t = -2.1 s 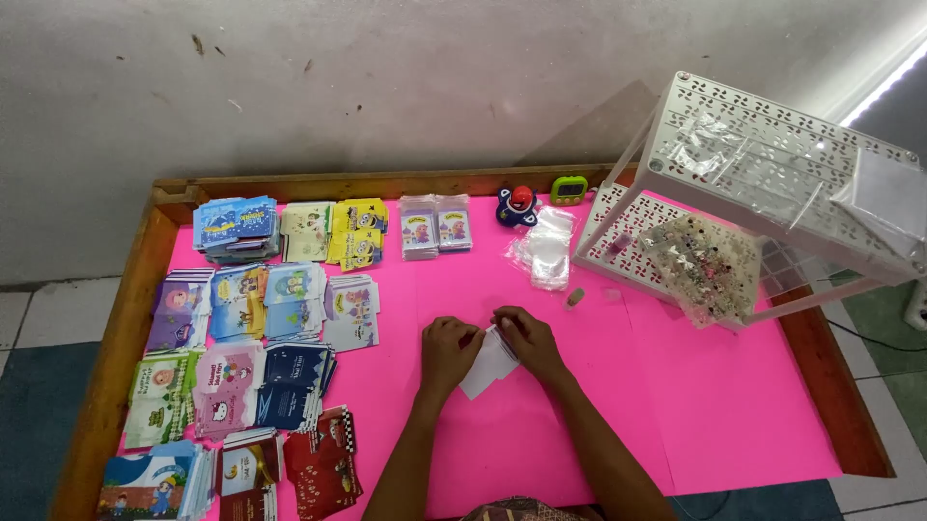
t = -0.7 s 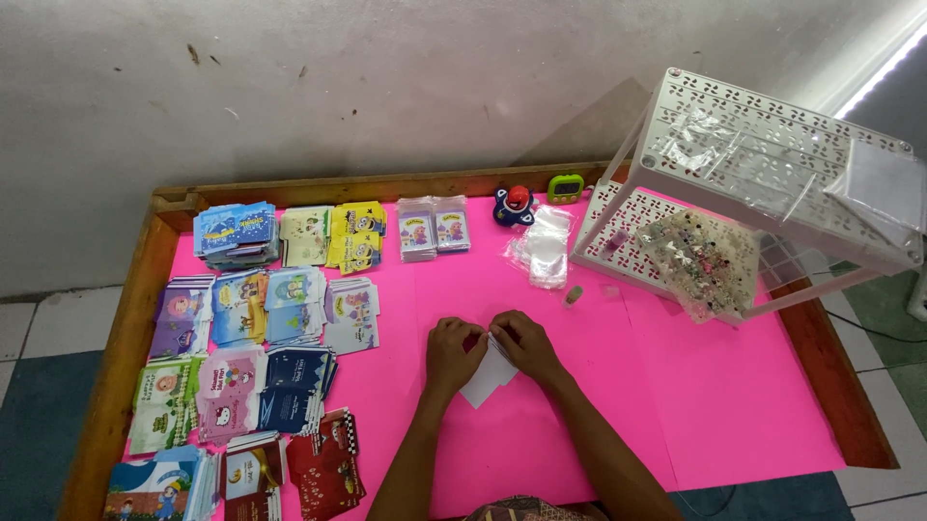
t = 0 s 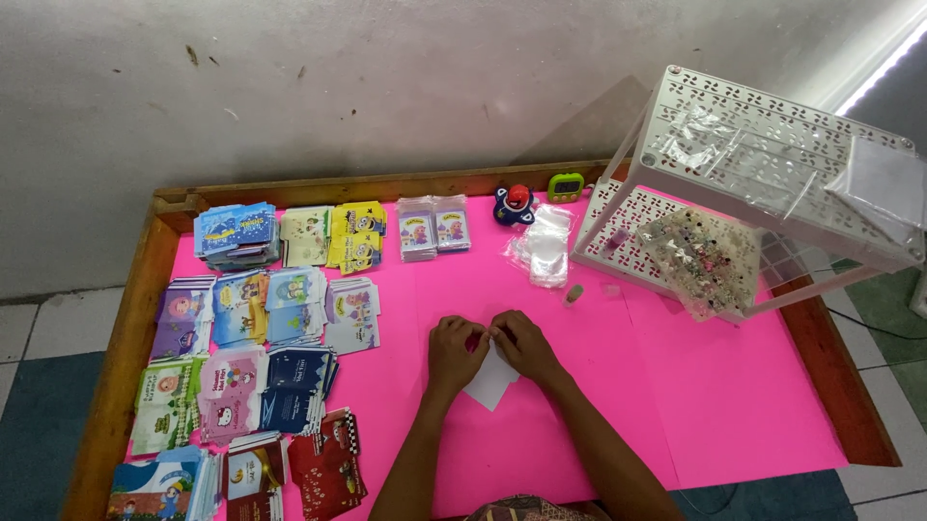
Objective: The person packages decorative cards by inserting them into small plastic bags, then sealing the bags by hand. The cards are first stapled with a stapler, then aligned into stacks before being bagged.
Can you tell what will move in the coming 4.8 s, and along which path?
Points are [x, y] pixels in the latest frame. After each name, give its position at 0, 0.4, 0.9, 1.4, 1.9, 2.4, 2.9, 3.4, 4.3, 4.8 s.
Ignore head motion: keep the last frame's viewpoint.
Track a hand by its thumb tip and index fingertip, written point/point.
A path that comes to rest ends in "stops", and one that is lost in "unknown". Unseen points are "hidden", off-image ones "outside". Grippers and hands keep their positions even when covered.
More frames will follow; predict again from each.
small purple cartoon paper envelope: [491, 373] [498, 360] [500, 367] [501, 366] [504, 359] [500, 370] [504, 366] [493, 322] [492, 310] [502, 307]
left hand: [486, 333]/[485, 333] [487, 334]/[484, 336] [487, 333]/[486, 334] [493, 337]/[490, 337] [489, 340]/[486, 340] [492, 336]/[489, 335] [491, 343]/[488, 343] [468, 316]/[470, 317] [470, 322]/[467, 299] [477, 325]/[470, 299]
right hand: [494, 327]/[493, 333] [507, 316]/[505, 324] [504, 323]/[504, 330] [503, 322]/[503, 329] [511, 316]/[510, 325] [502, 324]/[502, 332] [506, 321]/[504, 328] [527, 303]/[523, 282] [500, 327]/[499, 318] [507, 315]/[514, 309]

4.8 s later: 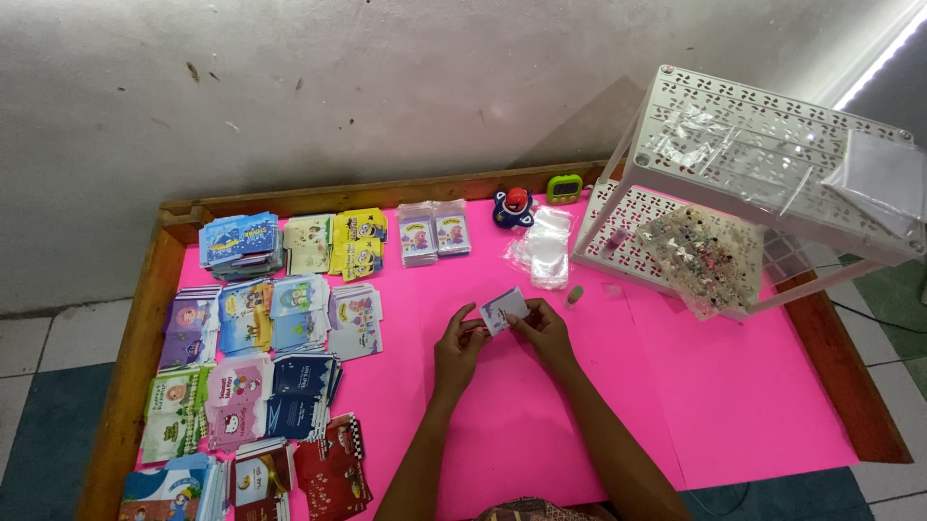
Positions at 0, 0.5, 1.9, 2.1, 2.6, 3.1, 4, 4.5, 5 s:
small purple cartoon paper envelope: [503, 311] [493, 309] [498, 314] [499, 315] [499, 316] [494, 314] [503, 314] [496, 330] [498, 330]
left hand: [478, 330]/[471, 304] [480, 326]/[475, 320] [485, 332]/[484, 329] [484, 332]/[484, 329] [489, 332]/[487, 330] [482, 328]/[481, 327] [498, 342]/[494, 349] [487, 326]/[482, 319] [486, 327]/[484, 325]
right hand: [508, 319]/[515, 313] [498, 327]/[511, 309] [509, 322]/[509, 324] [507, 324]/[508, 327] [508, 323]/[509, 327] [506, 325]/[503, 328] [522, 315]/[525, 331] [510, 323]/[512, 331] [506, 325]/[512, 334]

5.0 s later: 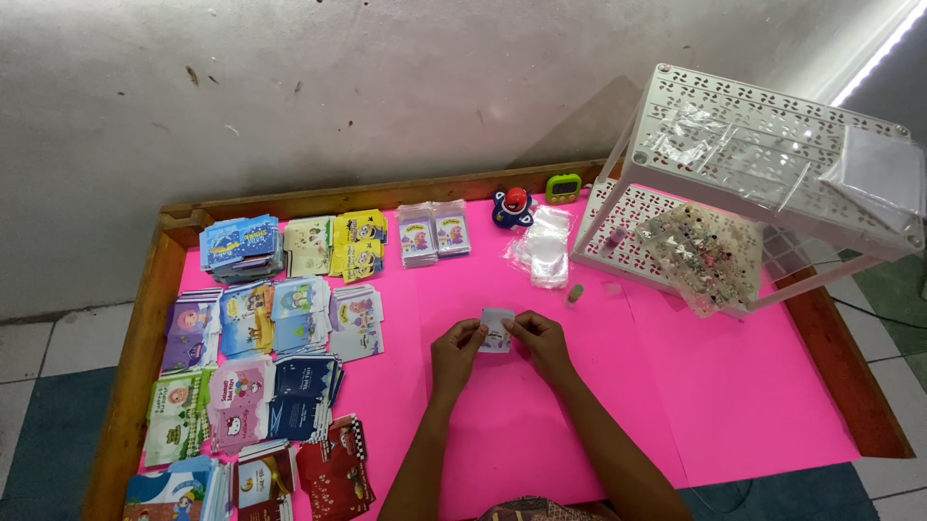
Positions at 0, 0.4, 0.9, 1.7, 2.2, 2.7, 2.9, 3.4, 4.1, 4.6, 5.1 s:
small purple cartoon paper envelope: [495, 330] [489, 320] [502, 330] [498, 340] [495, 341] [501, 355] [502, 355] [505, 351] [511, 343] [512, 344] [492, 322]
left hand: [483, 327]/[482, 325] [480, 329]/[475, 323] [486, 326]/[480, 320] [482, 329]/[481, 328] [477, 324]/[479, 324] [488, 335]/[489, 336] [494, 335]/[491, 335] [491, 343]/[491, 343] [490, 348]/[486, 352] [473, 337]/[473, 345] [487, 328]/[485, 328]
right hand: [504, 325]/[510, 333] [505, 325]/[513, 312] [503, 318]/[513, 340] [497, 326]/[502, 338] [496, 328]/[501, 336] [496, 331]/[495, 325] [499, 329]/[496, 332] [502, 327]/[499, 330] [512, 316]/[510, 319] [508, 320]/[509, 323] [501, 320]/[498, 320]

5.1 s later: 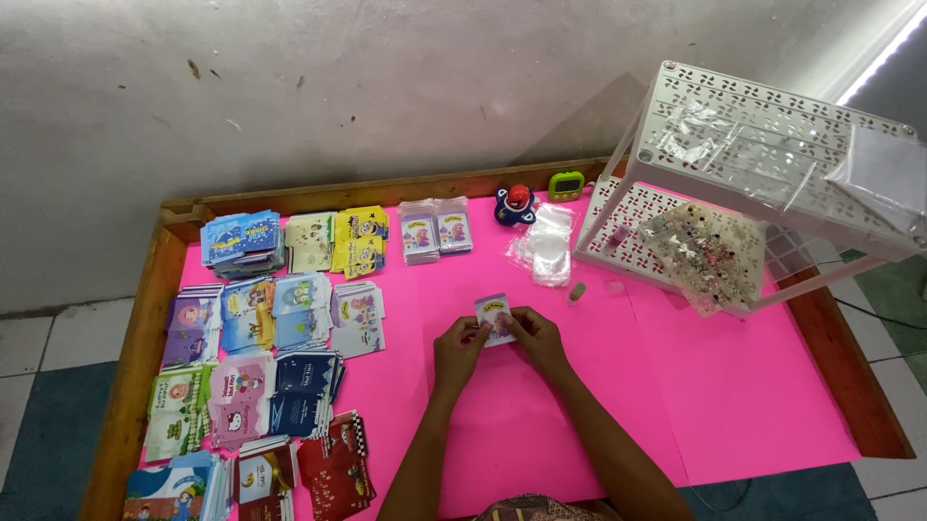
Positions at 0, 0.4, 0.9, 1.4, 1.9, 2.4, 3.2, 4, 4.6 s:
small purple cartoon paper envelope: [494, 320] [497, 325] [492, 335] [496, 354] [510, 336] [504, 344] [496, 342] [509, 341] [508, 341]
right hand: [503, 318]/[500, 319] [502, 320]/[502, 327] [503, 323]/[499, 330] [500, 337]/[495, 337] [516, 317]/[512, 318] [506, 325]/[500, 325] [511, 322]/[508, 323] stops

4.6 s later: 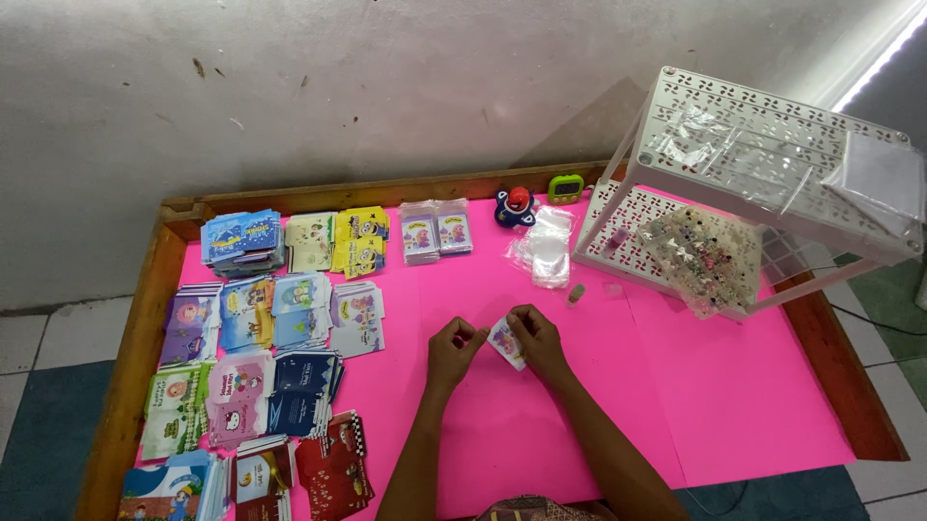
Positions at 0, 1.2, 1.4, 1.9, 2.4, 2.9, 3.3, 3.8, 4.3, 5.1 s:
small purple cartoon paper envelope: [508, 342] [478, 343] [481, 342] [494, 342] [486, 345] [486, 345] [486, 345] [480, 349] [502, 317] [500, 322]
small clear plastic bag: hidden hidden hidden hidden [544, 262] [542, 264] [466, 306] [433, 308] [434, 296] [450, 300]
left hand: [486, 332]/[476, 341] [461, 319]/[461, 327] [462, 320]/[462, 328] [479, 328]/[473, 324] [483, 328]/[481, 321] [478, 324]/[474, 317] [475, 319]/[467, 319] [439, 314]/[435, 303] [445, 314]/[438, 306] [463, 320]/[459, 311]
right hand: [511, 319]/[507, 321] [499, 337]/[497, 338] [503, 337]/[500, 338] [524, 303]/[519, 293] [514, 291]/[532, 275] [508, 297]/[524, 270] [487, 346]/[479, 326] [475, 363]/[481, 332] [511, 321]/[513, 307] [506, 324]/[514, 313]

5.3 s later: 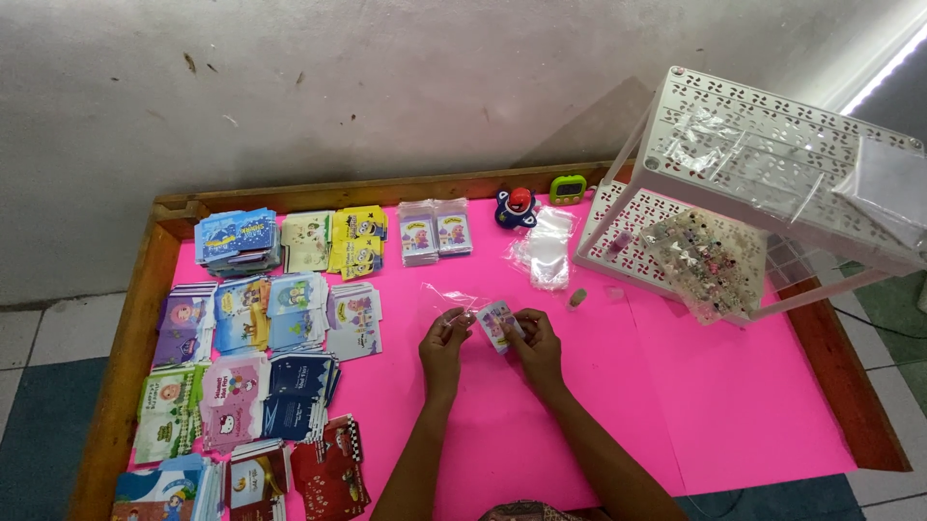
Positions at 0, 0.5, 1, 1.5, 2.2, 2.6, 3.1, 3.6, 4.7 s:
small purple cartoon paper envelope: [500, 326] [492, 328] [487, 323] [486, 322] [483, 319] [479, 316] [479, 314] stops
small clear plastic bag: [452, 302] [462, 313] [454, 308] [472, 316] [482, 318] [481, 316] stops
left hand: [463, 320]/[460, 311] [467, 324]/[460, 310] [463, 322]/[456, 308] [482, 328]/[471, 315] [482, 331]/[476, 329] [481, 326]/[474, 327] [481, 327]/[475, 332] [484, 329]/[477, 333] [478, 326]/[473, 325]

